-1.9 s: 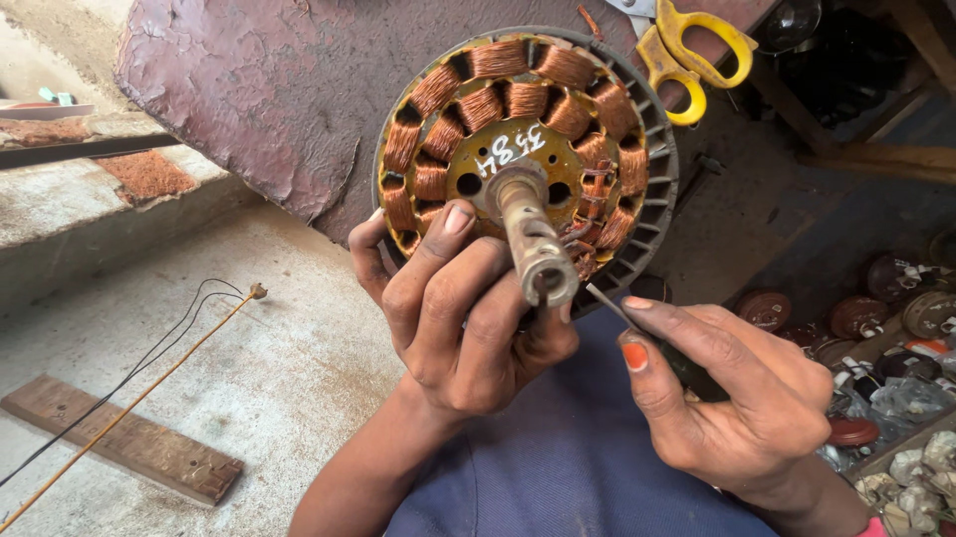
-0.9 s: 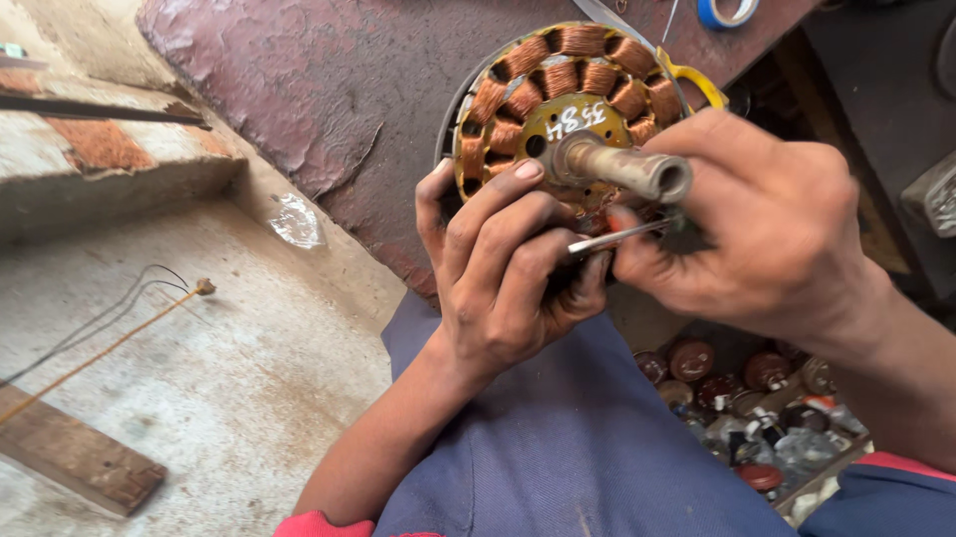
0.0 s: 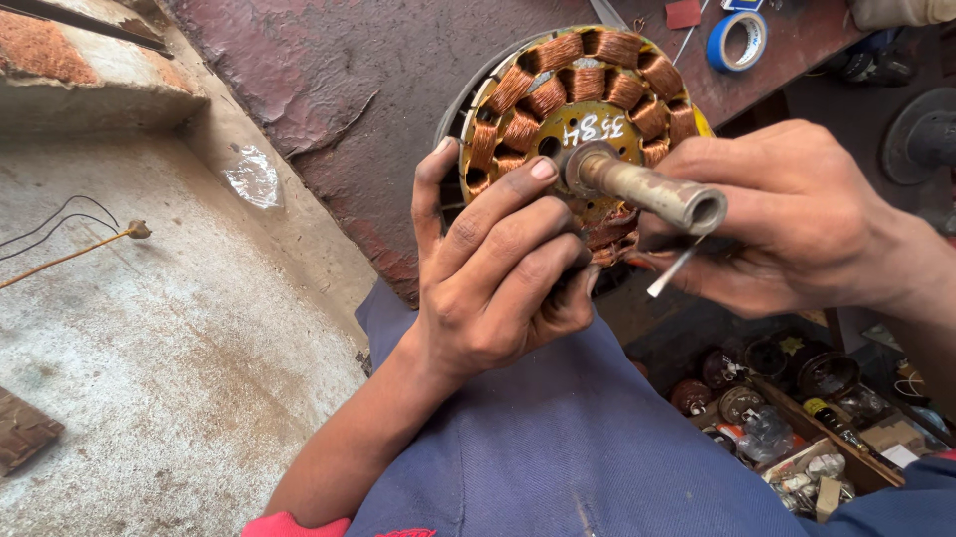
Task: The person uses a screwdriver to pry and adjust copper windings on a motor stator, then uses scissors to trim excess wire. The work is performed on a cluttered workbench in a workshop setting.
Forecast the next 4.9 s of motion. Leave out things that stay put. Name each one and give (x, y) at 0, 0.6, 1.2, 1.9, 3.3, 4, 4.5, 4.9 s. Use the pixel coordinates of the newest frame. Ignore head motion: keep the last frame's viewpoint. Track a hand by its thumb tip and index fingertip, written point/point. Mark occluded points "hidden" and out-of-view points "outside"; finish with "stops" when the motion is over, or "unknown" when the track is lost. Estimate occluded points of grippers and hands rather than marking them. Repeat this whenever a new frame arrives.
motor stator with copper windings and shaft: (583, 146) (583, 142) (585, 145) (588, 143) (592, 153) (589, 112) (582, 109) (585, 121)
small green-handled screwdriver: (687, 257) (653, 299) (768, 235) (686, 302) outside stops
yellow-handled scissors: (699, 122) (699, 122) (699, 122) (699, 122) (664, 91) (835, 252) (827, 269) (835, 258)
left hand: (587, 250)/(571, 242) (594, 250)/(576, 241) (601, 252)/(574, 239) (601, 252)/(577, 241) (599, 291)/(475, 183) (568, 256)/(473, 91) (585, 266)/(480, 144) (567, 254)/(521, 164)
right hand: (662, 267)/(655, 220) (655, 244)/(622, 232) (690, 231)/(635, 241) (673, 240)/(655, 217) (667, 158)/(688, 119) (838, 318)/(837, 271) (866, 332)/(863, 301) (863, 330)/(854, 309)

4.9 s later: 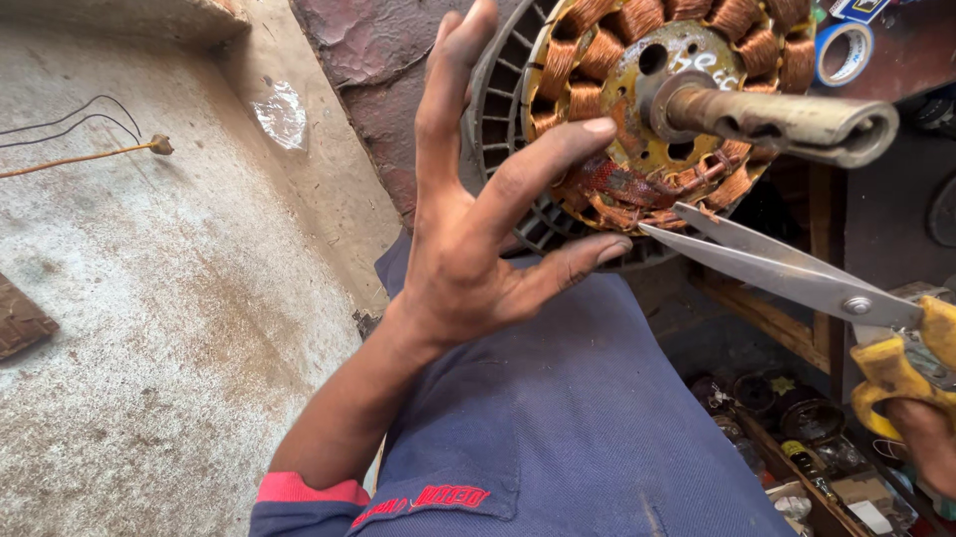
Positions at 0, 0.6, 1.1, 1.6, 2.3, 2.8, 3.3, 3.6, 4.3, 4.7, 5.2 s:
motor stator with copper windings and shaft: (669, 97) (666, 106) (666, 105) (672, 112) (664, 113) stops
yellow-handled scissors: (860, 306) (836, 302) (798, 281) (781, 279) (773, 287) (767, 293) (753, 290) (751, 292) (794, 286) (803, 279) (806, 236)
left hand: (611, 241)/(589, 131) (617, 244)/(595, 133) (620, 246)/(601, 151) (608, 228)/(605, 157) (606, 227)/(595, 160) (608, 233)/(595, 159) (583, 217)/(594, 162) (584, 217)/(591, 163) (595, 217)/(597, 156) stops
right hand: (872, 384)/(868, 362) (850, 381)/(843, 353) (813, 328)/(851, 283) (804, 324)/(851, 289) (782, 325)/(846, 280) (789, 369)/(832, 346) (772, 363)/(823, 345) (772, 376)/(821, 354) (821, 350)/(860, 310) (818, 312)/(880, 273) (818, 279)/(856, 234)

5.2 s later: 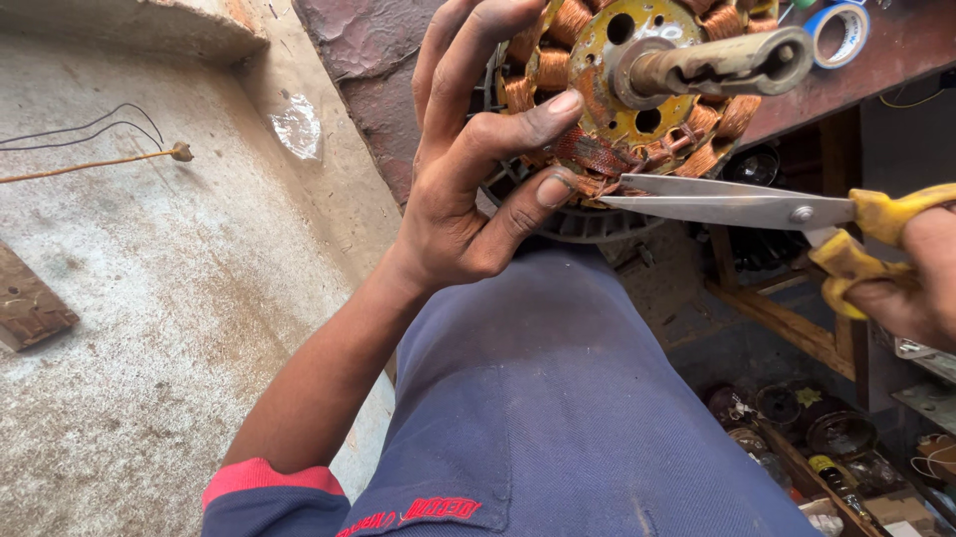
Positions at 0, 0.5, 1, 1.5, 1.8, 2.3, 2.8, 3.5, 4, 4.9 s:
yellow-handled scissors: (807, 213) (841, 216) (812, 237) (791, 251) (784, 246) (777, 236) (767, 219) (802, 219) (800, 201) (807, 194)
right hand: (822, 259)/(860, 211) (836, 273)/(865, 230) (847, 304)/(867, 258) (858, 340)/(884, 302) (852, 335)/(876, 304) (827, 331)/(864, 304) (771, 301)/(816, 279) (825, 288)/(871, 257) (828, 265)/(868, 241) (842, 244)/(896, 216)

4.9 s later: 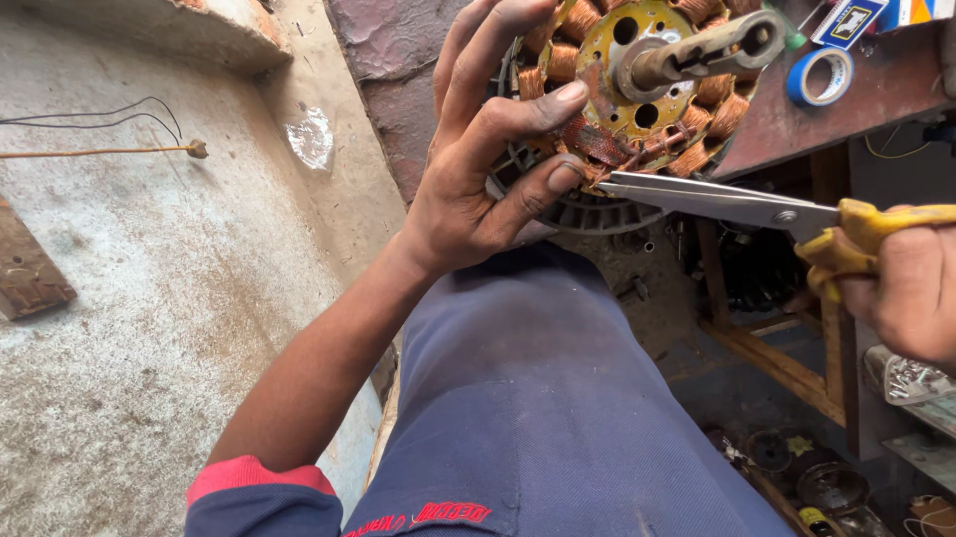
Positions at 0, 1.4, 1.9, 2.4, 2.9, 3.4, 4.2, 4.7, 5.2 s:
motor stator with copper windings and shaft: (635, 69) (640, 61) (626, 69) (604, 50) (586, 53) (584, 57) (580, 45) (572, 39) (567, 42)
yellow-handled scissors: (792, 216) (897, 273) hidden hidden hidden hidden hidden hidden hidden
left hand: (577, 169)/(574, 104) (572, 164)/(584, 98) (573, 195)/(571, 166) (538, 184)/(541, 153) (509, 181)/(514, 149) (502, 186)/(510, 157) (524, 192)/(510, 149) (524, 179)/(513, 140) (514, 177)/(501, 141)
right hand: (824, 266)/(875, 240) (823, 343)/(835, 316) (656, 164)/(679, 148) (560, 208)/(591, 192) (531, 189)/(558, 185) (541, 195)/(537, 180) (581, 204)/(546, 149) (536, 181)/(547, 151) (527, 144)/(543, 112)

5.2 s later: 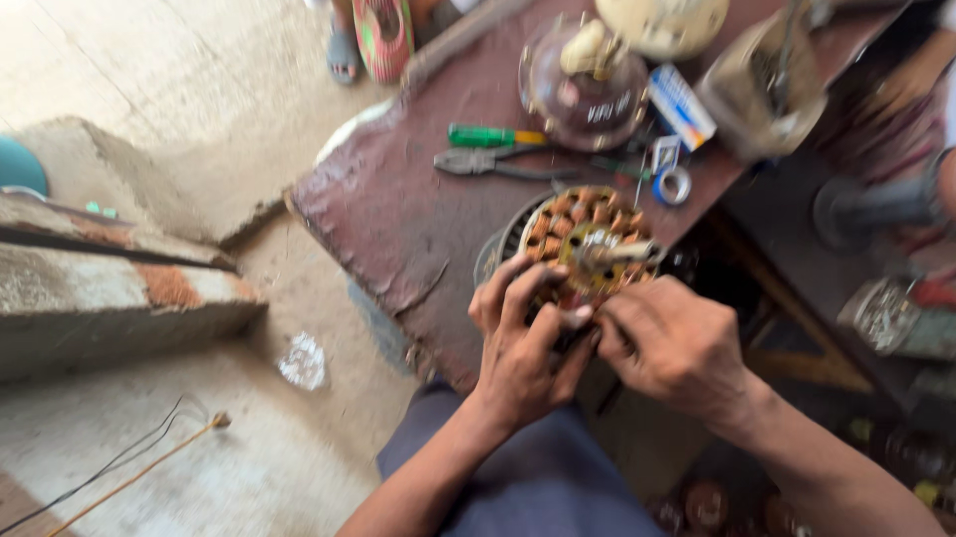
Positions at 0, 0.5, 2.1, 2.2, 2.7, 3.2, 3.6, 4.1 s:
small green-handled screwdriver: (606, 164) (606, 164) hidden (725, 528) (655, 421) (648, 407) (661, 392) (683, 365)
left hand: (591, 335)/(578, 318) (587, 331)/(581, 300) (582, 341)/(612, 298) (582, 343)/(599, 295) (582, 318)/(610, 290) (573, 317)/(609, 284) (576, 306)/(608, 283) (573, 303)/(596, 285)
right hand: (600, 315)/(608, 297) (622, 318)/(639, 312) unknown

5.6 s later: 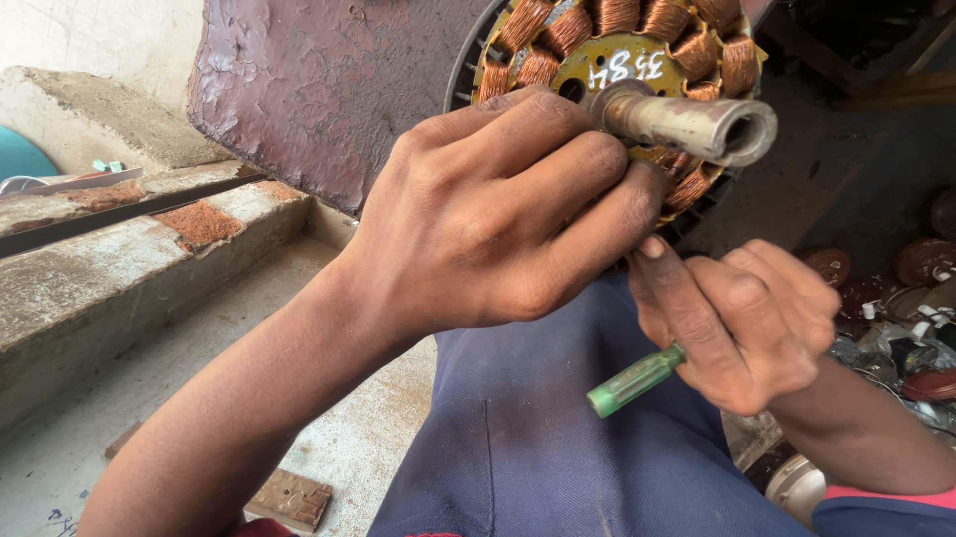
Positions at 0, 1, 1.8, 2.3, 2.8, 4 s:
motor stator with copper windings and shaft: (615, 92) (622, 97) (617, 97) (621, 94) (625, 100) (649, 71)
small green-handled screwdriver: (657, 365) (793, 342) (748, 342) (695, 352) (709, 345) (846, 252)
left hand: (595, 213)/(620, 176) (587, 206)/(625, 176) (597, 206)/(623, 177) (595, 203)/(622, 177) (613, 235)/(653, 196) (615, 212)/(636, 182)
right hand: (650, 245)/(652, 229) (690, 307)/(717, 265) (654, 273)/(695, 263) (632, 278)/(666, 268) (640, 272)/(676, 280) (720, 249)/(758, 209)

